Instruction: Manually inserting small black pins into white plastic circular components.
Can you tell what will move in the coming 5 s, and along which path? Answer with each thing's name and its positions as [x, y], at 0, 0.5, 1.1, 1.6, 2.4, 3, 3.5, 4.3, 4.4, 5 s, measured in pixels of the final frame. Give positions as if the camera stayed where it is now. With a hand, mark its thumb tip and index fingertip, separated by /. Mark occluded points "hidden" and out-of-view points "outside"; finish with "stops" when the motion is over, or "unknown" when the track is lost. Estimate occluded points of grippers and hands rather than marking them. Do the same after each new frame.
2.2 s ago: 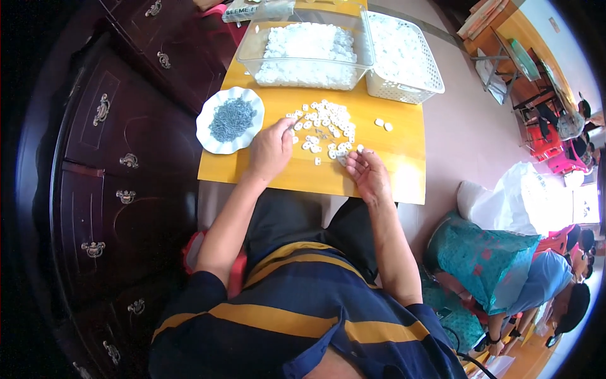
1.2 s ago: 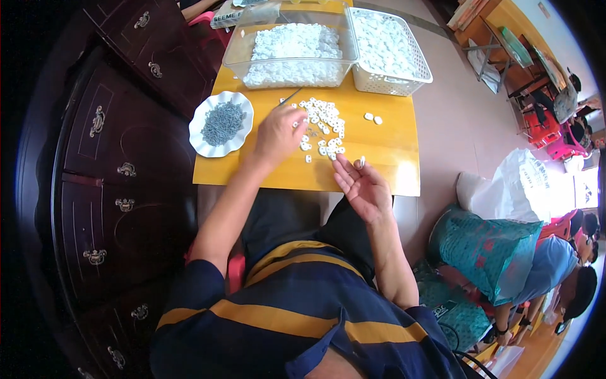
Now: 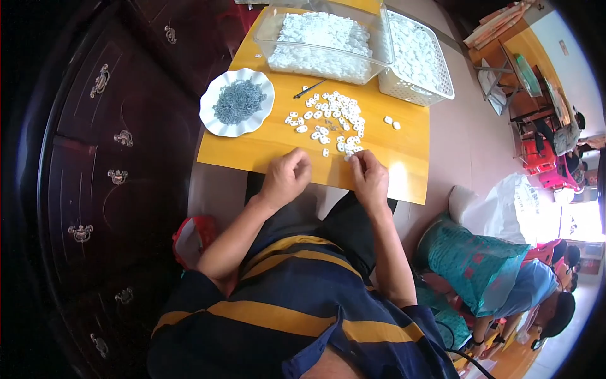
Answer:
white plastic disc: [348, 157] hidden hidden [343, 157] [343, 157] [343, 157] [343, 157] [342, 159] [343, 159] [340, 174]
white plastic disc insert: [326, 152] [326, 152] [332, 165] [337, 176] [340, 178] [337, 180] [335, 182] [366, 180] [365, 179] [356, 177]
left hand: [308, 166]/[306, 166] [303, 166]/[304, 162] [303, 167]/[306, 164] [323, 177]/[326, 172] [330, 178]/[333, 164] [329, 177]/[332, 165] [330, 180]/[335, 169] [338, 161]/[341, 156] [338, 160]/[340, 156] [336, 172]/[340, 168]
right hand: [353, 158]/[357, 161] [339, 155]/[342, 152] [328, 153]/[333, 155] [340, 176]/[339, 173] [341, 180]/[340, 177] [337, 181]/[337, 177] [336, 185]/[337, 182] [365, 180]/[365, 178] [364, 180]/[364, 177] [357, 178]/[356, 175]

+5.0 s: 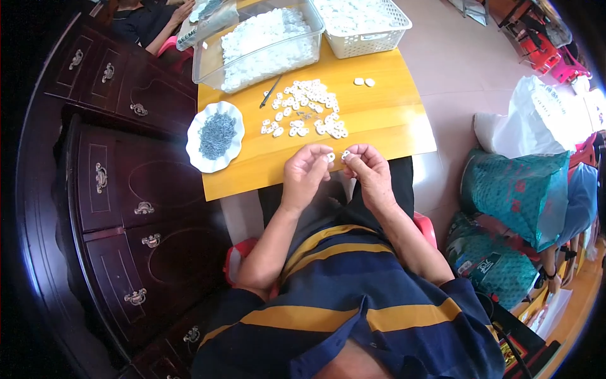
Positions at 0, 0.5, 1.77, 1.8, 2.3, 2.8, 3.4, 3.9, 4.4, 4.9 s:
white plastic disc: [330, 157] [335, 161] [331, 160] [331, 160] [334, 161] [337, 162] [337, 162] [338, 166] [347, 161] [345, 165]
white plastic disc insert: [346, 154] [348, 154] [342, 162] [342, 162] [342, 162] [342, 163] [340, 164] [338, 166] [346, 162] [345, 166]
left hand: [326, 158]/[329, 152] [333, 164]/[335, 155] [331, 166]/[331, 152] [331, 166]/[331, 152] [333, 166]/[333, 152] [334, 165]/[335, 156] [330, 163]/[333, 161] [331, 164]/[335, 163] [347, 172]/[345, 147] [346, 171]/[345, 157]
right hand: [349, 154]/[348, 152] [350, 155]/[349, 153] [344, 162]/[344, 160] [344, 162]/[344, 160] [343, 165]/[343, 163] [344, 165]/[343, 164] [343, 166]/[344, 164] [341, 169]/[342, 168] [351, 159]/[346, 161] [354, 159]/[346, 161]

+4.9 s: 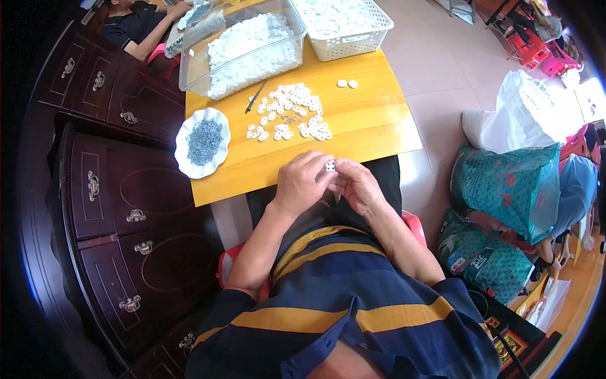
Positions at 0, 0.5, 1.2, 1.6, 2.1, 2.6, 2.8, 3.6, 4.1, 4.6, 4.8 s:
white plastic disc: [330, 166] [331, 166] [355, 129] [356, 95] stops
white plastic disc insert: hidden hidden hidden [310, 133] [308, 133] [312, 142] [314, 145] [320, 161] [317, 167] stops
left hand: [332, 172]/[331, 158] [332, 170]/[331, 161] [302, 145]/[301, 127] [296, 135]/[305, 117] [293, 150]/[294, 139] [290, 155]/[291, 148] [292, 159]/[291, 154] [300, 175]/[300, 175] [304, 162]/[309, 162] [310, 164]/[314, 165] [312, 166]/[315, 167]
right hand: [340, 160]/[332, 162] [337, 162]/[333, 166] [360, 123]/[361, 128] [365, 96]/[368, 96] [316, 133]/[315, 127] [298, 145]/[303, 145] [299, 148]/[305, 146] [322, 162]/[321, 157] [322, 168]/[322, 165] stops

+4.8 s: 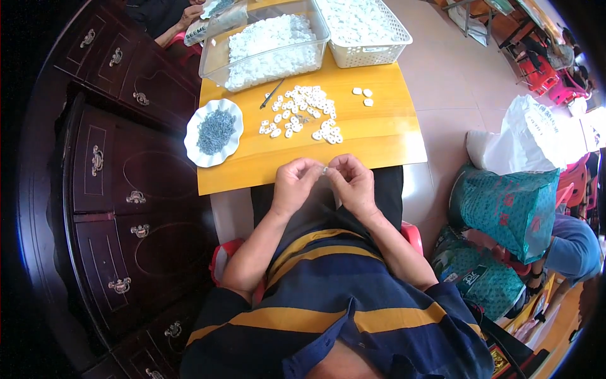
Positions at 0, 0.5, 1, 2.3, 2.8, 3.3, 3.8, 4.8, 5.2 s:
white plastic disc insert: [325, 170] [326, 166] [339, 162] [330, 169] [329, 179] [327, 182] [332, 160] [335, 157] [328, 163]
white plastic disc: [317, 135] [317, 135] [315, 134] [317, 146] [322, 156] [325, 169] [306, 157] [307, 158] [317, 161]
left hand: [320, 167]/[322, 169] [313, 153]/[314, 146] [320, 138]/[311, 130] [317, 147]/[319, 144] [318, 156]/[321, 152] [320, 168]/[325, 165] [306, 158]/[307, 154] [307, 164]/[310, 152] [316, 167]/[321, 153]
right hand: [329, 168]/[331, 167] [332, 165]/[335, 162] [341, 162]/[346, 158] [333, 168]/[332, 162] [331, 172]/[328, 167] [328, 176]/[325, 175] [333, 163]/[333, 164] [338, 152]/[336, 152] [331, 160]/[329, 157]

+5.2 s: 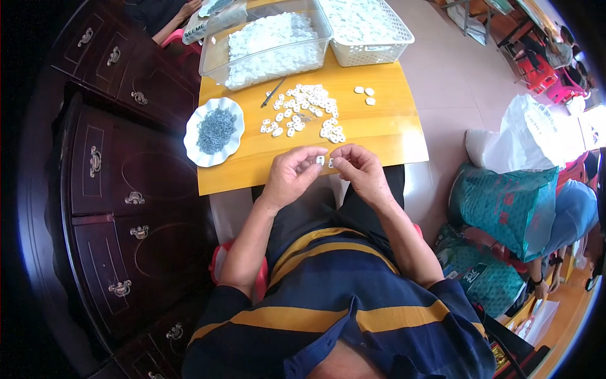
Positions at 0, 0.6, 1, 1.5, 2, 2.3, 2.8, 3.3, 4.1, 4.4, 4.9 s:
white plastic disc: [320, 160] [324, 163] [327, 161] [327, 162] [331, 163] [329, 164] [331, 165] [352, 144] [366, 103] stops
white plastic disc insert: hidden hidden hidden hidden hidden hidden hidden [304, 162] [318, 160] [323, 160] [339, 158]
left hand: [319, 167]/[324, 153] [322, 169]/[328, 154] [323, 167]/[330, 153] [327, 170]/[334, 151] [332, 169]/[332, 152] [333, 171]/[331, 154] [331, 169]/[332, 157] [307, 166]/[304, 149] [306, 160]/[302, 161] [317, 160]/[315, 160] [314, 138]/[313, 120]
right hand: [334, 159]/[332, 156] [334, 165]/[331, 162] [334, 162]/[332, 159] [330, 163]/[327, 165] [337, 157]/[333, 160] [335, 156]/[330, 162] [336, 157]/[332, 165] [359, 139]/[358, 145] [339, 156]/[339, 150] [326, 164]/[325, 160] [343, 157]/[343, 158]

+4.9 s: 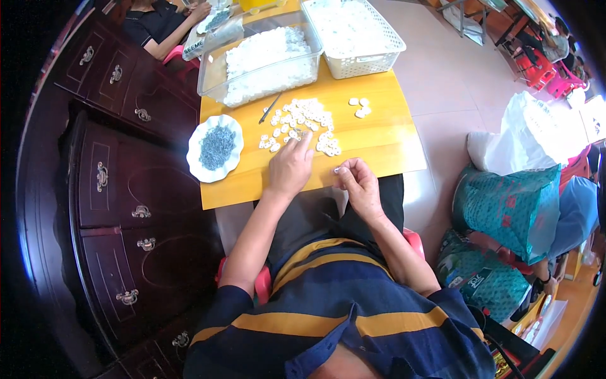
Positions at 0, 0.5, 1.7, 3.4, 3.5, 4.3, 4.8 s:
white plastic disc: [288, 148] [288, 148] [288, 148] [288, 148] [288, 148] [292, 148] [307, 172]
left hand: [311, 151]/[310, 134] [314, 152]/[313, 136] [310, 187]/[309, 187] [310, 174]/[309, 157] [305, 170]/[304, 155] [292, 150]/[287, 147] [306, 176]/[309, 165]
right hand: [341, 169]/[340, 171] [344, 167]/[344, 169] [339, 173]/[338, 175] [332, 178]/[332, 176] [334, 178]/[333, 175] [335, 177]/[333, 175] [330, 176]/[329, 173]

